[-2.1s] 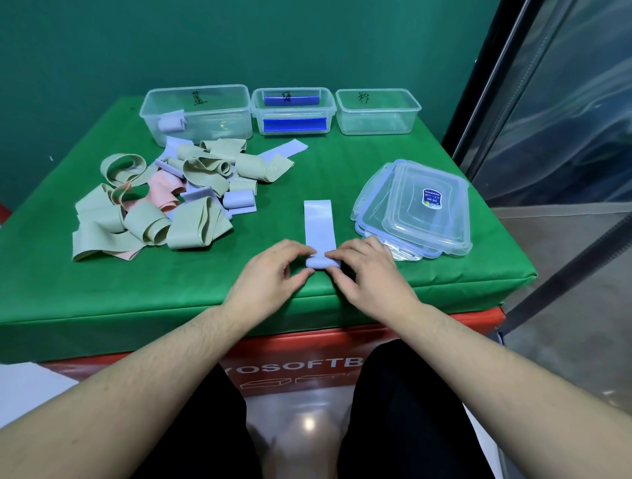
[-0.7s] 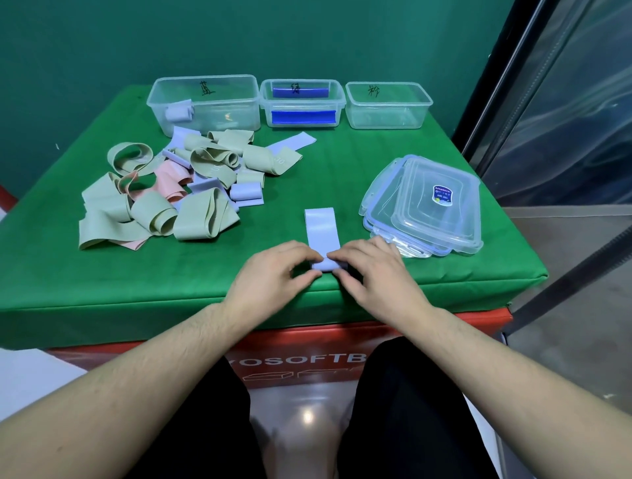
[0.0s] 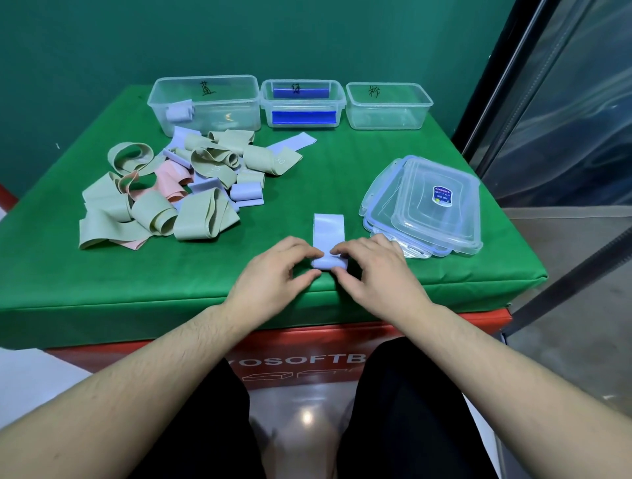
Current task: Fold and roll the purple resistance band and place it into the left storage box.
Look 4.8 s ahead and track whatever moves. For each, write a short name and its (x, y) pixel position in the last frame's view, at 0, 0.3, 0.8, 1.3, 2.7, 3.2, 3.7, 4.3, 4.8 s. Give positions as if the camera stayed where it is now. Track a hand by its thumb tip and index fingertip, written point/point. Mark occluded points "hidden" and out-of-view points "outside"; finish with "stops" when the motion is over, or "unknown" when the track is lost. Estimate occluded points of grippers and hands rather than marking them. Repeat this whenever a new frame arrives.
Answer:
left hand: (317, 271)/(320, 255) (318, 261)/(319, 248) (318, 256)/(323, 241) (320, 250)/(324, 235) (316, 268)/(320, 254) (315, 263)/(318, 247) (317, 256)/(320, 241) (318, 248)/(320, 232) (315, 252)/(318, 239)
right hand: (334, 268)/(333, 254) (331, 263)/(332, 248) (334, 257)/(331, 239) (335, 246)/(331, 235) (335, 266)/(332, 251) (329, 258)/(327, 244) (330, 251)/(330, 237) (331, 250)/(330, 231) (330, 251)/(328, 239)

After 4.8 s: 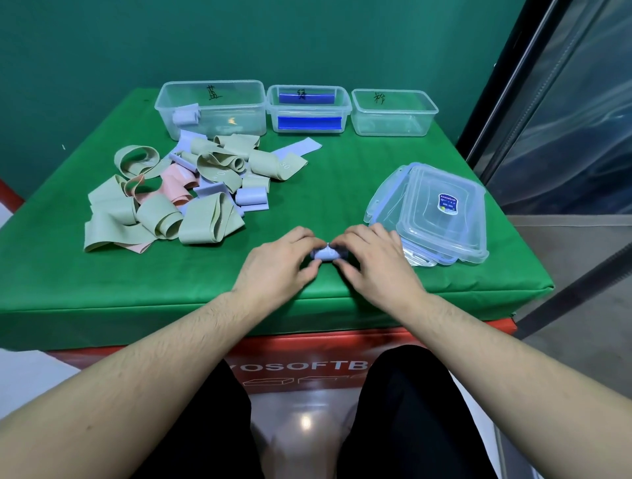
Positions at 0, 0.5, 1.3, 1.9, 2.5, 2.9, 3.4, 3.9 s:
purple resistance band: (328, 254) (326, 259) (322, 246) (324, 253) (307, 255) (303, 226) (287, 230) (273, 194)
left hand: (320, 258)/(323, 245) (320, 269)/(316, 253) (310, 240)/(315, 227) (322, 249)/(332, 251) (307, 249)/(314, 249) (302, 230)/(318, 227) (278, 216)/(295, 227) (251, 157)/(267, 163)
right hand: (335, 257)/(333, 246) (333, 266)/(330, 245) (317, 256)/(316, 233) (309, 288)/(317, 211) (291, 292)/(282, 221) (274, 265)/(294, 209) (289, 262)/(281, 209) (283, 204)/(283, 190)

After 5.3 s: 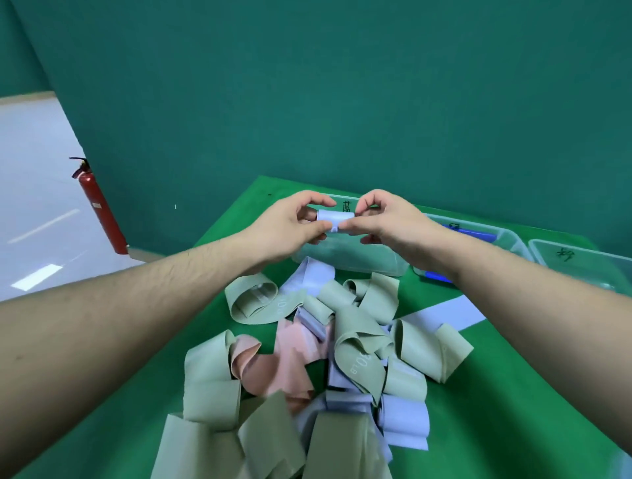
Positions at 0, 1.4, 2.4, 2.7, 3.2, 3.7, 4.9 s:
purple resistance band: (335, 219) (322, 223) (322, 223) (322, 221) (318, 224) stops
purple resistance band marked 20 LB: (404, 421) (404, 421) (404, 421) (404, 421) (404, 421) (404, 421) (426, 459)
left hand: (327, 224)/(333, 206) (309, 215)/(315, 219) (311, 215)/(314, 222) (312, 210)/(313, 219) (334, 234)/(334, 243) (356, 351)/(346, 337) (401, 450)/(411, 419)
right hand: (338, 228)/(358, 213) (322, 244)/(320, 246) (319, 248)/(325, 248) (318, 234)/(336, 227) (346, 238)/(363, 230) (370, 333)/(389, 329) outside/(428, 465)

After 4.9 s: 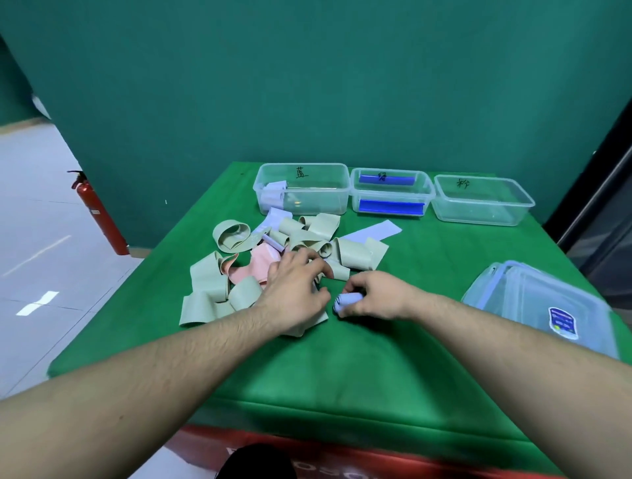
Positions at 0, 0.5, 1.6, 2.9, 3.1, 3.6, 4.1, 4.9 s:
purple resistance band marked 20 LB: (348, 301) (383, 309) (422, 373) (416, 321) (419, 320) (420, 319) (418, 330) (419, 329)
left hand: (325, 288)/(331, 273) (369, 295)/(372, 302) (425, 317)/(419, 300) (404, 303)/(413, 296) (415, 350)/(422, 340) (414, 382)/(419, 377) (411, 389)/(421, 383) (419, 395)/(417, 385)
right hand: (337, 314)/(347, 301) (385, 284)/(363, 299) (434, 299)/(422, 304) (421, 278)/(414, 273) (420, 310)/(411, 306) (442, 403)/(435, 385) (443, 395)/(434, 390) (431, 401)/(430, 392)

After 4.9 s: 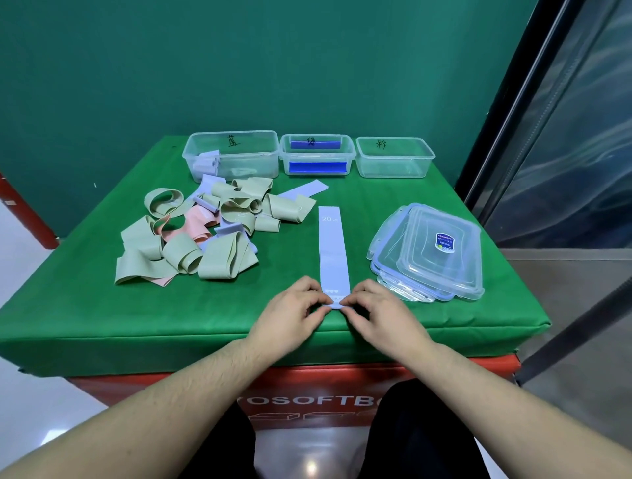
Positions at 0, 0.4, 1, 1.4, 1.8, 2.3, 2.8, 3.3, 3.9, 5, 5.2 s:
left hand: (332, 306)/(331, 301) (328, 302)/(334, 297) (332, 306)/(330, 296) (329, 301)/(333, 292) (330, 293)/(331, 289) (328, 289)/(332, 287) (329, 292)/(330, 284) (329, 289)/(329, 284) (330, 297)/(329, 287) stops
right hand: (342, 310)/(342, 304) (343, 305)/(341, 302) (343, 307)/(343, 298) (345, 301)/(342, 294) (343, 296)/(343, 293) (345, 288)/(342, 287) (342, 290)/(342, 283) stops

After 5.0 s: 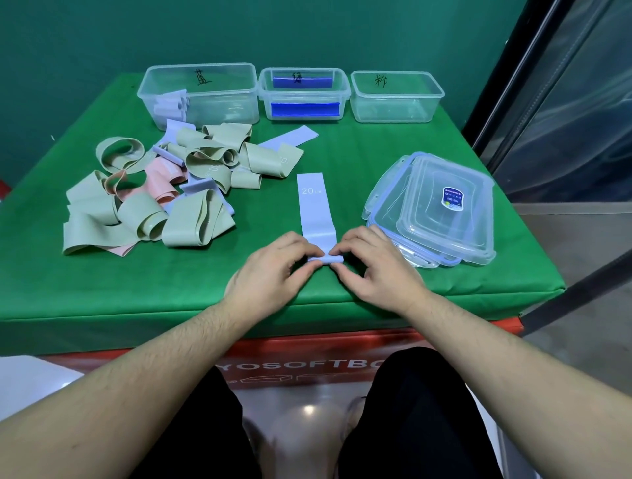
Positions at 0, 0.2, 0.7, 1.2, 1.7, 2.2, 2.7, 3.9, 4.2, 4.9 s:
purple resistance band marked 20 LB: (317, 221) (317, 221) (317, 220) (320, 224) (321, 221) (318, 222) (318, 239) (318, 230) (319, 243) (321, 245)
left hand: (320, 262)/(321, 254) (320, 261)/(321, 253) (317, 259)/(317, 248) (316, 259)/(316, 251) (313, 255)/(316, 245) (313, 254)/(316, 244) (312, 276)/(313, 261) (309, 260)/(314, 245) (308, 272)/(313, 261) (308, 274)/(313, 259)
right hand: (331, 260)/(334, 253) (331, 258)/(333, 252) (332, 258)/(331, 246) (332, 261)/(334, 249) (335, 255)/(332, 240) (338, 250)/(332, 239) (332, 275)/(331, 260) (327, 256)/(326, 243) (330, 268)/(328, 255) (330, 268)/(327, 256)

